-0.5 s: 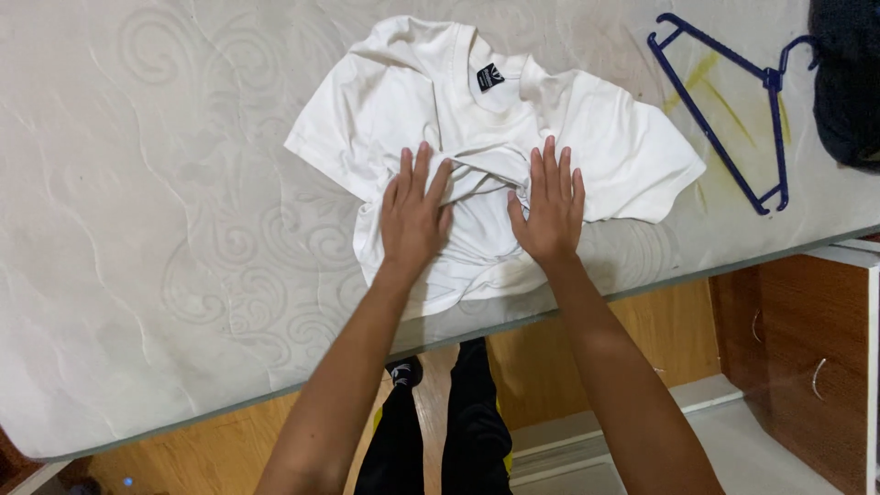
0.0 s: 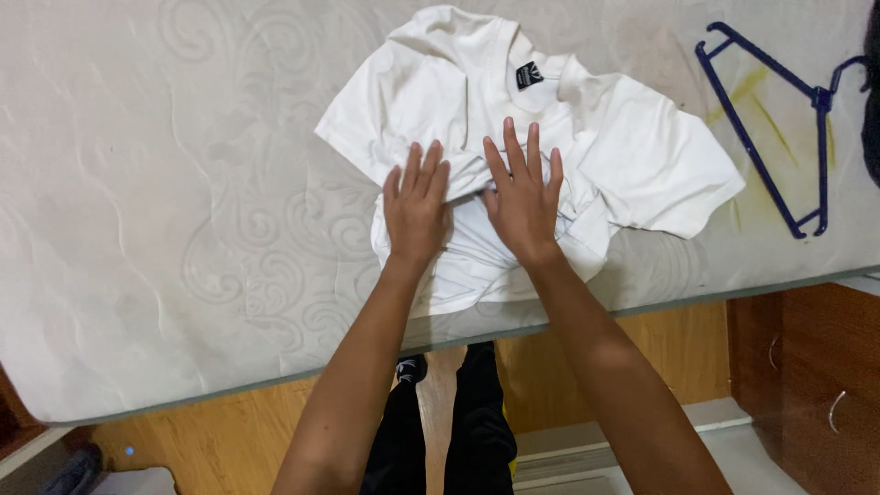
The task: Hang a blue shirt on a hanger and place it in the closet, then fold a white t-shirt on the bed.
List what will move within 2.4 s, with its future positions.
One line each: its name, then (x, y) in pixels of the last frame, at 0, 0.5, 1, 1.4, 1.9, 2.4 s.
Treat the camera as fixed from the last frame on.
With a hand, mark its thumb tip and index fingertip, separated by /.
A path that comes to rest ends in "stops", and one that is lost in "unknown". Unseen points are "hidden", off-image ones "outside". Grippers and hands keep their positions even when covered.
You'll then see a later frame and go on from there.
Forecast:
white t-shirt: (498, 162) (485, 164) (478, 173) (479, 179) stops
left hand: (440, 198)/(442, 161) (405, 222)/(402, 158) (436, 225)/(403, 167) (390, 160)/(377, 123) (317, 147)/(302, 124) (444, 231)/(432, 168)
right hand: (486, 191)/(486, 139) (492, 188)/(480, 144) (482, 199)/(474, 170) (464, 214)/(458, 154) (482, 206)/(459, 149) (475, 210)/(457, 150)

